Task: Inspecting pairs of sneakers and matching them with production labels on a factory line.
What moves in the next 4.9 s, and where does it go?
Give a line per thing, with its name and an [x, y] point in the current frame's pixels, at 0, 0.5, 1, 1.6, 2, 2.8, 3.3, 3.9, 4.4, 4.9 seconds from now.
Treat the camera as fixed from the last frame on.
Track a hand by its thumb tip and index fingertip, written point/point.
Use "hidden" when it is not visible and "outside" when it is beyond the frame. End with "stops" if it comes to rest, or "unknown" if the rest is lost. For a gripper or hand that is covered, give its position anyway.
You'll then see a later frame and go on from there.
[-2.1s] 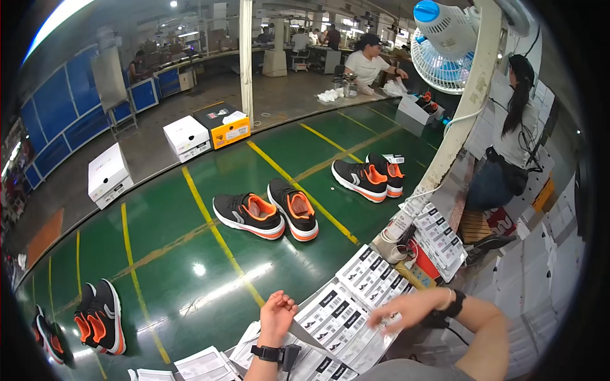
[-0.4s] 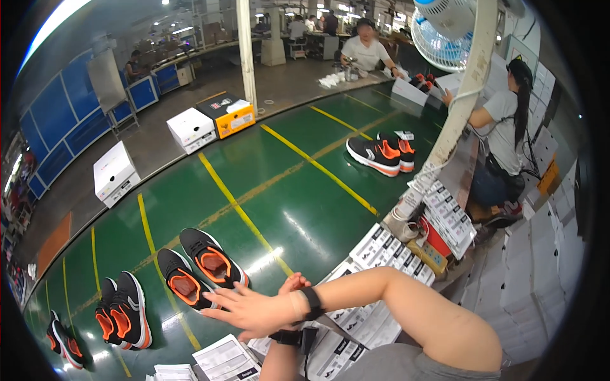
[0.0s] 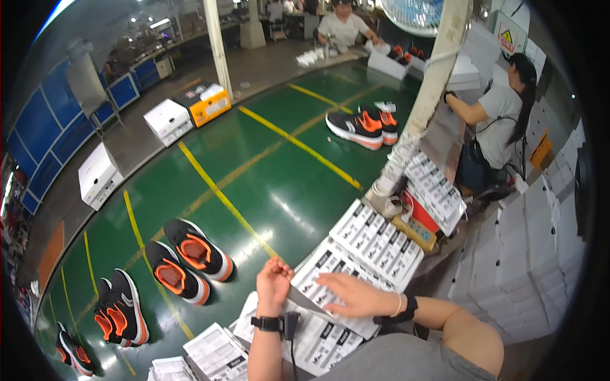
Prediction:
black and orange sneaker: [176, 272] [176, 272] [176, 272] [176, 272] [176, 272] [177, 247] [184, 237] [182, 234] [185, 235] [198, 243]
black and orange sneaker: [198, 250] [198, 250] [198, 250] [198, 250] [198, 250] [215, 226] [220, 222] [223, 219] [224, 220] [245, 244]
sheet of barcode labels: [338, 281] [338, 281] [338, 281] [346, 293] [380, 262] [376, 242] stops
left hand: [273, 259]/[276, 257] [271, 260]/[274, 256] [275, 255]/[278, 252] [316, 286]/[301, 274] [317, 281]/[301, 259] [241, 248]/[217, 240] [243, 242]/[221, 234] [243, 239]/[218, 229] [245, 240]/[221, 230] [254, 266]/[230, 259]
right hand: [328, 308]/[320, 280] [367, 295]/[364, 274] [359, 295]/[361, 264] [359, 292]/[361, 261] [395, 250]/[391, 227] [353, 292]/[350, 267] [352, 286]/[349, 263] [485, 272]/[405, 237] unknown

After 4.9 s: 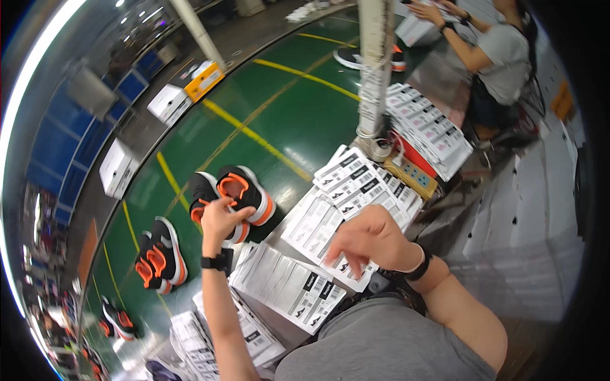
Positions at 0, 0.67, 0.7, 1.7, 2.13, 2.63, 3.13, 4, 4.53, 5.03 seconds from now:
black and orange sneaker: [208, 198] [271, 276] [270, 277] [245, 277] [251, 264] [260, 267] [262, 278] [230, 184] [236, 177] [236, 177]
black and orange sneaker: [246, 194] [309, 240] [307, 243] [248, 255] [263, 248] [280, 250] [331, 240] [253, 167] [263, 167] [263, 167]
white barcode label: hidden hidden hidden hidden hidden hidden hidden hidden [349, 195] [365, 196]
left hand: [251, 212]/[233, 208] [298, 312]/[276, 299] [287, 306]/[261, 296] [258, 247]/[259, 249] [268, 286]/[250, 269] [274, 294]/[248, 273] [270, 292]/[265, 275] [219, 199]/[218, 190] [330, 226]/[338, 204] [343, 226]/[342, 205]
right hand: [340, 239]/[330, 262] [353, 256]/[350, 224] [352, 250]/[348, 218] [279, 240]/[283, 235] [309, 268]/[289, 245] [326, 258]/[315, 226] [420, 259]/[399, 250] [280, 165]/[279, 165] [346, 225]/[349, 216] [392, 195]/[390, 197]

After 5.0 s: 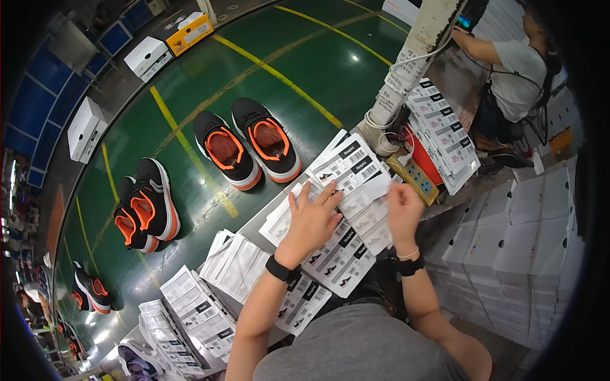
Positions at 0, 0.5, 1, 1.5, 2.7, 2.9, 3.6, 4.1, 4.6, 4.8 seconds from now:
black and orange sneaker: [132, 217] [132, 217] [127, 215] [238, 264] [233, 277] [233, 260] [220, 262] [227, 268] [197, 181] [204, 170]
black and orange sneaker: [157, 200] [157, 200] [157, 198] [281, 241] [271, 259] [265, 243] [305, 227] [283, 222] [222, 167] [236, 155]
white barcode label: [370, 190] [326, 99] [313, 83] stops
left hand: [337, 217]/[338, 194] [333, 253]/[335, 227] [167, 226]/[146, 210] [304, 312]/[291, 293] [232, 250]/[228, 250] [246, 270]/[241, 268] [231, 308]/[205, 278] [221, 284]/[201, 260] [195, 200]/[186, 188] [230, 219]/[218, 202]
right hand: [393, 191]/[390, 192] [328, 113]/[326, 106] [289, 183]/[286, 153] [305, 297]/[308, 234] [268, 234]/[268, 226] [292, 253]/[288, 242] [344, 243]/[336, 217] [317, 239]/[302, 230] [241, 173]/[240, 149] [295, 196]/[298, 180]

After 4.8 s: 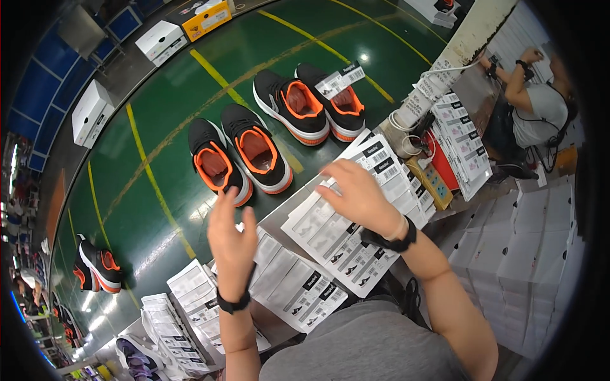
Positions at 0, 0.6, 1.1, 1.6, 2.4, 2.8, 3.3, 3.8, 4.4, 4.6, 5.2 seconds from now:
white barcode label: [381, 174] [373, 176] [371, 173] [349, 107] [300, 98] stops
left hand: [249, 209]/[238, 190] [343, 220]/[348, 209] [355, 221]/[362, 201] [341, 209]/[354, 197] [317, 205]/[331, 194] [319, 200]/[332, 194] [317, 201]/[331, 195] [314, 204]/[325, 199] [309, 211]/[319, 203] [306, 212]/[317, 204] [305, 215]/[316, 207]
right hand: [319, 190]/[323, 174] [354, 208]/[357, 200] [369, 190]/[371, 192] [351, 125]/[349, 121] [294, 180]/[298, 138] [377, 262]/[378, 224] [370, 280]/[402, 244] [371, 278]/[385, 247] [369, 266]/[377, 249] [368, 265]/[377, 249] [367, 287]/[380, 263]

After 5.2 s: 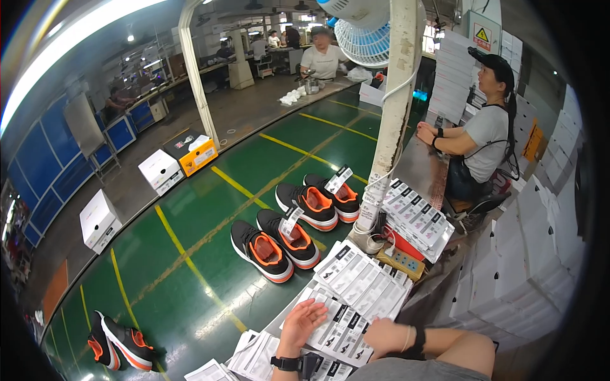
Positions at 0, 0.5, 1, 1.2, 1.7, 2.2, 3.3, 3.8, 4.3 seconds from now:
right hand: [372, 352]/[378, 332] [353, 260]/[332, 265] [337, 265]/[322, 270] [336, 265]/[321, 270] [336, 264]/[320, 270] [340, 260]/[321, 270] [335, 266]/[320, 272] stops

